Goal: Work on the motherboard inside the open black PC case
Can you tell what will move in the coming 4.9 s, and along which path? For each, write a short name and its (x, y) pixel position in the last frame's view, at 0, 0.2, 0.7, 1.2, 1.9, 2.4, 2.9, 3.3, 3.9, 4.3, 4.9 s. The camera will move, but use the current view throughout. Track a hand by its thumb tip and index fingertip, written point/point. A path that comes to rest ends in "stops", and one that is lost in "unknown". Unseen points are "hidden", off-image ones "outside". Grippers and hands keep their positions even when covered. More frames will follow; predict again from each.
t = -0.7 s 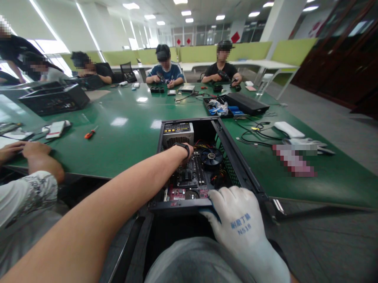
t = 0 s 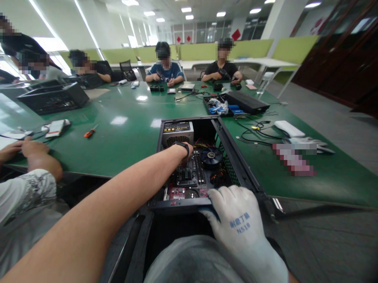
open black PC case: (200, 165) (200, 164) (200, 165) (200, 165) (199, 166) (200, 164) (196, 147) (191, 116) (191, 113) (195, 134) (201, 163)
right hand: (205, 208)/(210, 198) (205, 208)/(211, 199) (206, 208)/(211, 199) (205, 207)/(211, 199) (206, 207)/(211, 197) (206, 207)/(211, 198) (201, 168)/(207, 161) (192, 124)/(197, 118) (190, 121)/(194, 115) (194, 151)/(201, 145) (206, 200)/(211, 192)

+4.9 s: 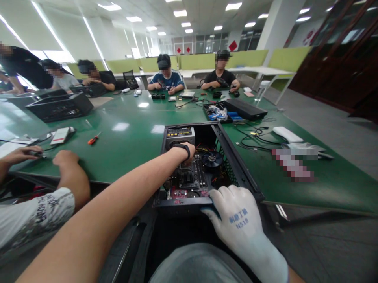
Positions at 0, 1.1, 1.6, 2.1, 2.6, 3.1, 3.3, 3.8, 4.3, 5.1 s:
open black PC case: (201, 169) (202, 167) (201, 167) (201, 168) (201, 167) (201, 167) (201, 167) (201, 168) (201, 163) (189, 115)
left hand: (186, 169)/(187, 159) (184, 172)/(187, 161) (184, 172)/(187, 161) (186, 171)/(187, 161) (186, 171)/(187, 160) (185, 172)/(187, 161) (186, 172)/(187, 161) (193, 172)/(189, 164) (196, 141)/(196, 140) (176, 127)/(173, 133)
right hand: (207, 206)/(212, 198) (207, 208)/(212, 200) (207, 208)/(212, 199) (207, 207)/(212, 199) (207, 208)/(213, 199) (207, 208)/(213, 199) (207, 207)/(212, 199) (207, 207)/(212, 199) (207, 193)/(212, 186) (192, 120)/(195, 115)

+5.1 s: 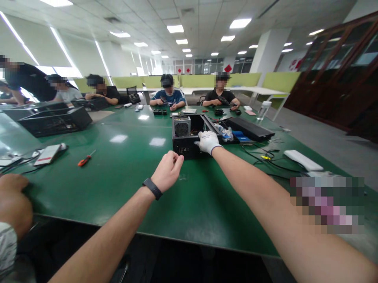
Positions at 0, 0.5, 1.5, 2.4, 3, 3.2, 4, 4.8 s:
open black PC case: (194, 136) (192, 134) (208, 189) (216, 206) stops
left hand: (182, 156)/(179, 162) (180, 164)/(176, 171) (193, 178)/(190, 170) (189, 205)/(192, 185) (187, 203)/(190, 185) (188, 203)/(190, 186) (192, 202)/(190, 186) (192, 204)/(191, 186)
right hand: (198, 142)/(200, 136) (196, 139)/(198, 134) (215, 218)/(219, 208) (228, 271)/(233, 260) (228, 270)/(234, 258) stops

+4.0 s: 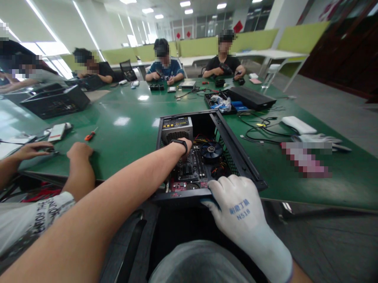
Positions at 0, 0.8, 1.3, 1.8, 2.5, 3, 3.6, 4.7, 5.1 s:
open black PC case: (202, 158) (202, 158) (201, 158) (201, 158) (189, 120) (190, 126) (197, 155) stops
left hand: (186, 163)/(186, 152) (186, 164)/(186, 152) (186, 166)/(184, 156) (200, 147)/(194, 144) (175, 109)/(175, 117) (176, 120)/(176, 112) (189, 152)/(188, 148) (183, 161)/(184, 152) (183, 161)/(184, 150)
right hand: (208, 198)/(212, 191) (208, 198)/(212, 190) (208, 198)/(212, 190) (208, 197)/(212, 189) (189, 129)/(194, 122) (190, 138)/(196, 131) (204, 184)/(208, 176) (205, 188)/(210, 180) (204, 189)/(209, 180)

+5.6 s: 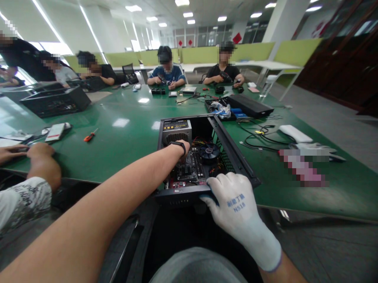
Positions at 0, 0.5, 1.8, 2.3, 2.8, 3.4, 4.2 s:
open black PC case: (200, 160) (201, 159) (201, 160) (200, 159) (200, 160) (191, 132) (192, 136)
right hand: (205, 195)/(210, 186) (205, 196)/(210, 186) (205, 194)/(209, 185) (205, 195)/(209, 185) (203, 196)/(211, 186) (190, 142)/(199, 136) (191, 150)/(199, 145)

